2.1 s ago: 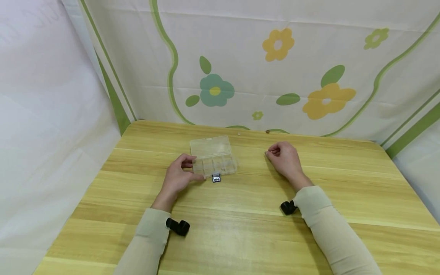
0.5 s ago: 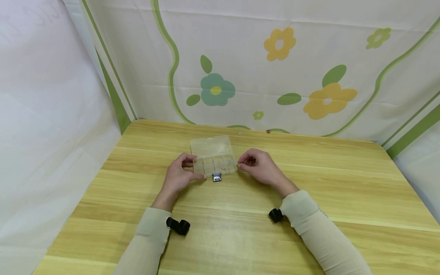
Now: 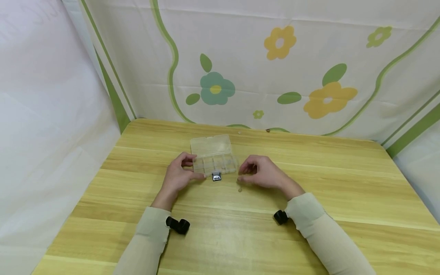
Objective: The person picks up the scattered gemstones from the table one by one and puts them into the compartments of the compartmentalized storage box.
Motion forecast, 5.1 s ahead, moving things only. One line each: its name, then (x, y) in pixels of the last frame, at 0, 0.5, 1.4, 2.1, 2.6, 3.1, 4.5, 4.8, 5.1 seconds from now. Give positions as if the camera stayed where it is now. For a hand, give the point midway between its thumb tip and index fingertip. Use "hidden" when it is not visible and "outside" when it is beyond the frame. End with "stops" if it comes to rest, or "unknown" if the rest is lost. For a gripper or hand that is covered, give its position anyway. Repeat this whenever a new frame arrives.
small pale yellowish gemstone: (240, 189) (240, 189) (220, 171) (212, 168) hidden hidden hidden hidden hidden
right hand: (240, 177) (239, 190) (220, 174) (211, 169) (223, 162) (235, 153) (240, 135) stops

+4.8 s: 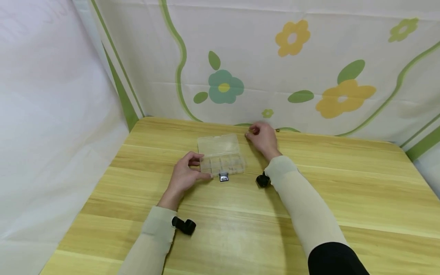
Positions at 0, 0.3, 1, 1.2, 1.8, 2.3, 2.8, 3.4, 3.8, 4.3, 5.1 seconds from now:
small clear gemstone: (246, 134) (246, 135) (249, 143) (249, 144) (248, 146) (244, 145) (227, 154) (222, 159) hidden hidden hidden
right hand: (248, 132) (248, 134) (249, 143) (248, 144) (246, 145) (242, 145) (225, 153) (220, 160) (224, 156) (238, 150) (262, 143)

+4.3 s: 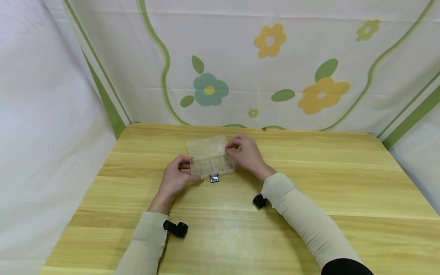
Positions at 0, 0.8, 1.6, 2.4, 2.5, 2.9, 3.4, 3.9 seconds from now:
small dark amber gemstone: (264, 129) (264, 129) (264, 129) (264, 129) (264, 129) (262, 130) (262, 131) (256, 134)
right hand: (226, 151) (249, 142) (255, 139) (264, 133) (265, 132) (266, 131) (266, 131) (260, 134)

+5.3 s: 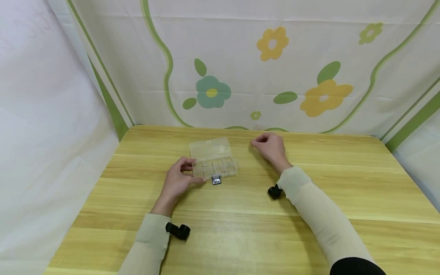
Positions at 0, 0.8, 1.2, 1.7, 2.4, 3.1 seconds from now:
small dark amber gemstone: (251, 144) (241, 157) (239, 160) (234, 162) (224, 166) (206, 172)
right hand: (254, 143) (243, 155) (240, 159) (235, 161) (224, 167) (206, 173)

